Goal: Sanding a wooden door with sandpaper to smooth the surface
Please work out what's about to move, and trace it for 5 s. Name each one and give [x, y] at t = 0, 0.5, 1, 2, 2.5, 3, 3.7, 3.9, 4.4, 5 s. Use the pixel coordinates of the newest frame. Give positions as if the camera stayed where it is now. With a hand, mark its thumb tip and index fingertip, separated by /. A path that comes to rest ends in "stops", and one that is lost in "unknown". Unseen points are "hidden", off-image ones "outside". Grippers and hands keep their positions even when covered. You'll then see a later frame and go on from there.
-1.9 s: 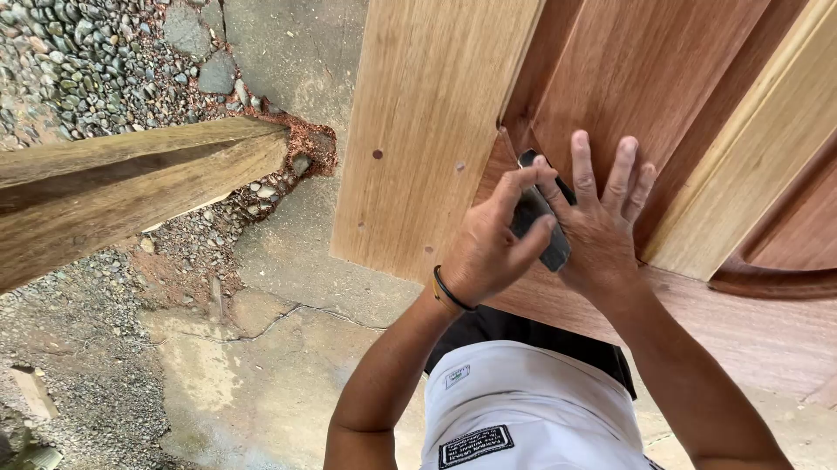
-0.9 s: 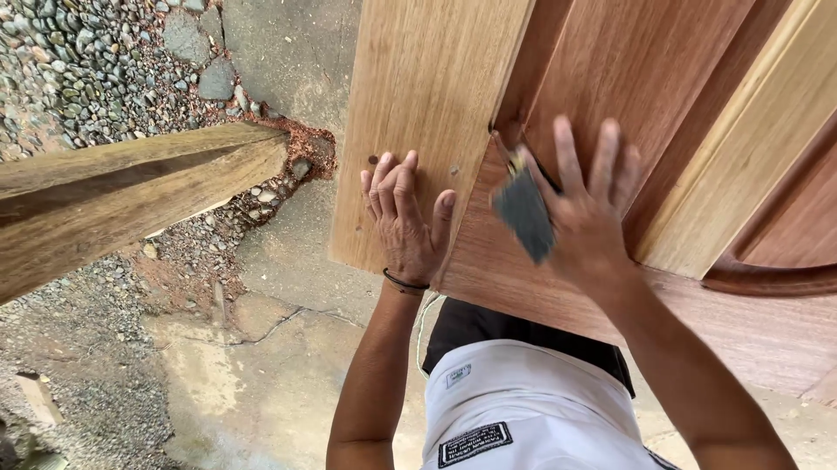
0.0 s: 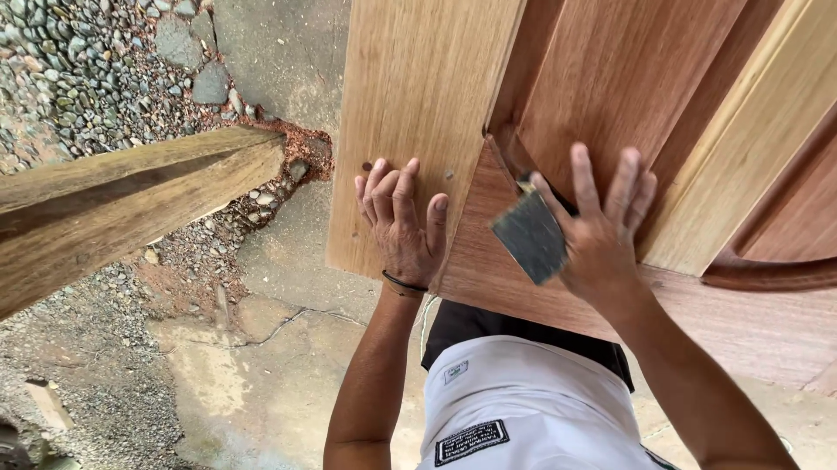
dark folded sandpaper: [531, 235] [504, 196] [503, 200] [550, 247] [499, 196] [516, 220] [497, 196] [523, 229] [669, 286] [754, 229]
left hand: [439, 198]/[412, 165] [437, 200]/[411, 164] [437, 199]/[412, 163] [440, 198]/[418, 162] [438, 197]/[416, 162] [438, 199]/[416, 162] [438, 198]/[418, 163] [442, 197]/[422, 160] [497, 194]/[471, 153] [585, 227]/[526, 164]
right hand: [520, 236]/[535, 176] [486, 192]/[505, 132] [487, 197]/[513, 131] [549, 250]/[545, 189] [495, 201]/[497, 135] [517, 223]/[522, 155] [490, 197]/[504, 131] [512, 260]/[528, 169] [675, 298]/[664, 244] [757, 241]/[755, 206]

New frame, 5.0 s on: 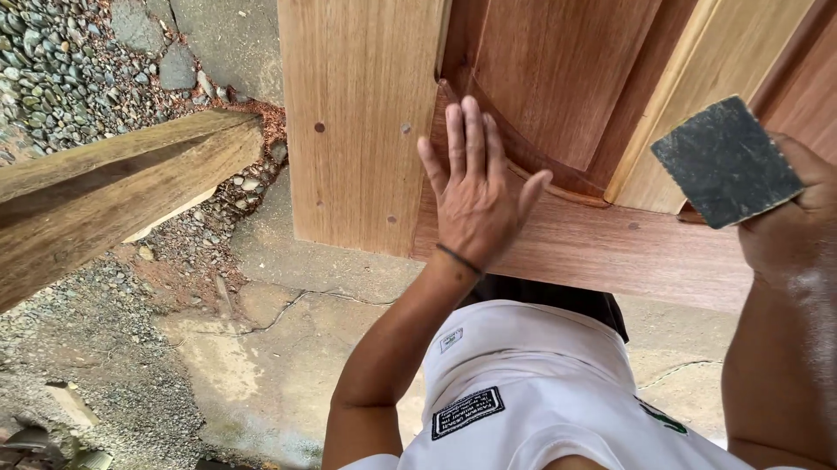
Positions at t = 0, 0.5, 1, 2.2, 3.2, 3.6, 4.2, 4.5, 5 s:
dark folded sandpaper: [726, 162] [739, 188] [704, 176] [662, 203] [531, 192] [545, 170] [533, 168] [511, 147] [526, 154]
left hand: [551, 175]/[485, 112] [643, 272]/[639, 210] [761, 161]/[732, 147] [574, 250]/[671, 184] [540, 212]/[555, 189] [570, 185]/[580, 173] [578, 181]/[567, 168] [553, 173]/[548, 160] [569, 168]/[576, 160]
right hand: [729, 174]/[727, 136] [724, 189]/[765, 148] [655, 187]/[647, 206] [676, 199]/[731, 199] [528, 265]/[542, 268] [529, 268]/[543, 269] [529, 264]/[541, 267] [528, 264]/[543, 267] [521, 263]/[542, 265]

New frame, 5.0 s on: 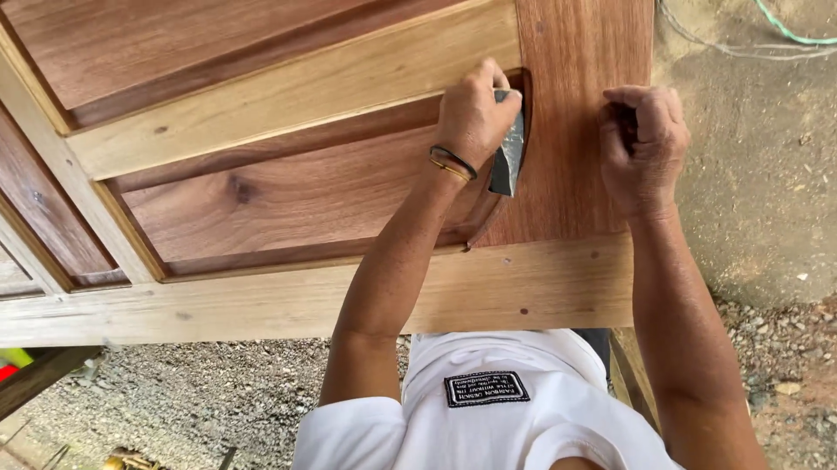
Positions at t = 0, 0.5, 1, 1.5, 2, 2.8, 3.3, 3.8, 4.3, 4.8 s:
dark folded sandpaper: [507, 144] [511, 135] [503, 166] [508, 155] [340, 158] [446, 120] [456, 118] [429, 119] [422, 124] [444, 126]
left hand: [511, 93]/[500, 94] [504, 78]/[499, 83] [511, 114]/[502, 120] [511, 92]/[506, 102] [351, 131]/[343, 111] [505, 115]/[507, 93] [506, 118]/[522, 91] [452, 127]/[484, 94] [459, 126]/[476, 96] [473, 127]/[502, 94]
right hand: [616, 117]/[610, 99] [611, 109]/[612, 97] [613, 109]/[608, 96] [613, 106]/[608, 96] [612, 105]/[609, 99] [602, 102]/[603, 97] stops

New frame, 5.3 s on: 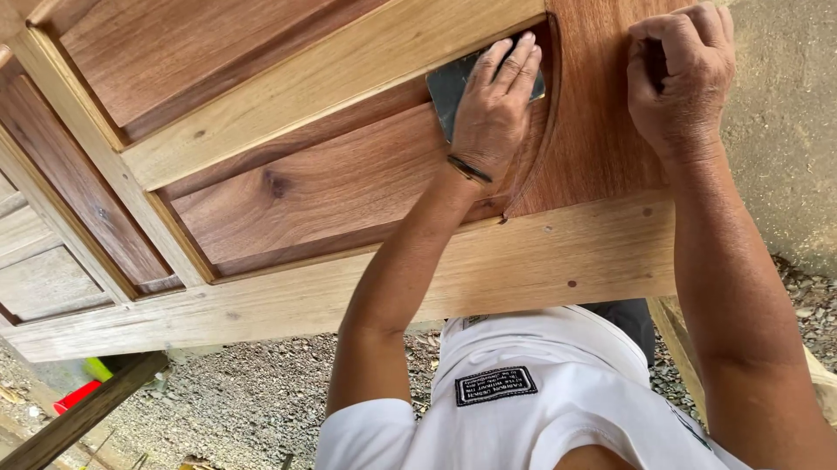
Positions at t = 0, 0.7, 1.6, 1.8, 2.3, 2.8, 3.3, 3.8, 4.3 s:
dark folded sandpaper: [473, 89] [445, 81] [509, 63] [493, 64] [510, 60] [499, 59] [403, 112] [403, 165] [399, 208]
left hand: [509, 87]/[537, 46] [482, 77]/[492, 65] [513, 58]/[515, 63] [500, 63]/[512, 63] [516, 65]/[524, 61] [513, 63]/[518, 58] [408, 123]/[411, 101] [420, 177]/[428, 156] [413, 220]/[417, 202]
right hand: [644, 46]/[637, 34] [643, 43]/[636, 33] [648, 36]/[642, 31] [651, 40]/[641, 32] [648, 42]/[639, 33] [650, 46]/[640, 35] [572, 100]/[583, 40] [483, 241]/[491, 187] [492, 166]/[535, 88]

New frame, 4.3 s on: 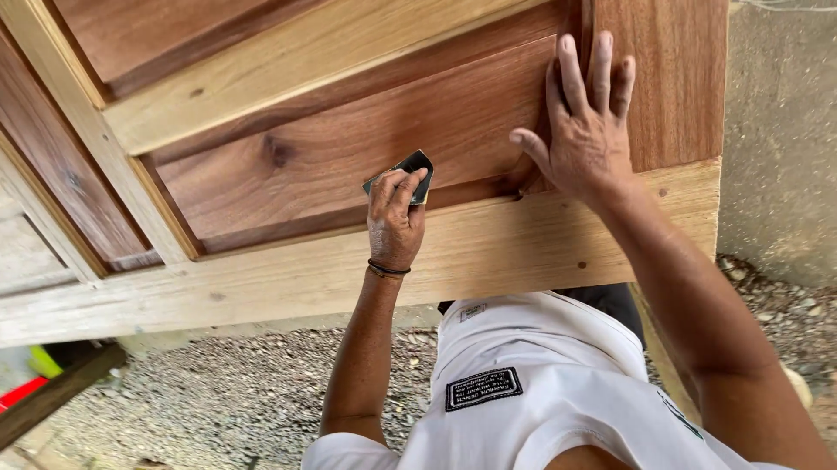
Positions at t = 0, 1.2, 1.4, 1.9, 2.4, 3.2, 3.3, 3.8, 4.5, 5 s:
dark folded sandpaper: [403, 179] [441, 292] [528, 276] [580, 189] [598, 167] [333, 168] [438, 143] [203, 228] [469, 224] [671, 186]
left hand: [416, 192]/[423, 172] [424, 285]/[424, 272] [507, 262]/[501, 247] [439, 247]/[404, 228] [451, 218]/[420, 187] [171, 275]/[139, 270] [175, 272]/[143, 266] [178, 272]/[135, 270] [371, 269]/[343, 242] [373, 274]/[345, 243]
right hand: [507, 134]/[553, 58] [493, 309]/[481, 256] [552, 281]/[549, 269] [575, 211]/[563, 189] [581, 189]/[576, 157] [334, 191]/[315, 170] [413, 157]/[422, 120] [221, 245]/[197, 228] [461, 239]/[458, 215] [641, 193]/[656, 161]

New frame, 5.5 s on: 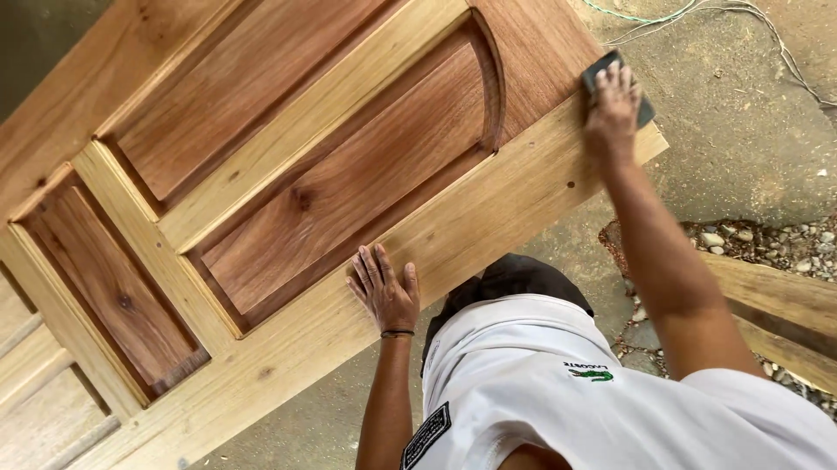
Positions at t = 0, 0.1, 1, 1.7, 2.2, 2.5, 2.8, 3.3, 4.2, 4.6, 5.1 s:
dark folded sandpaper: [616, 90] [546, 146] [622, 127] [696, 122] [608, 157] [512, 233] [653, 141] [659, 139] [437, 281] [495, 240] [319, 354]
left hand: [411, 266]/[378, 246] [410, 266]/[378, 246] [409, 267]/[378, 247] [413, 266]/[379, 247] [418, 257]/[384, 239] [418, 257]/[385, 238] [416, 255]/[384, 237] [417, 255]/[381, 237] [383, 295]/[350, 286] [326, 379]/[301, 387] [399, 402]/[380, 409]
right hand: [590, 105]/[590, 84] [545, 156]/[539, 130] [600, 147]/[594, 126] [703, 117]/[692, 104] [574, 166]/[588, 138] [496, 246]/[486, 220] [620, 160]/[627, 132] [637, 153]/[645, 126] [440, 307]/[415, 300] [503, 262]/[475, 260] [331, 372]/[311, 378]

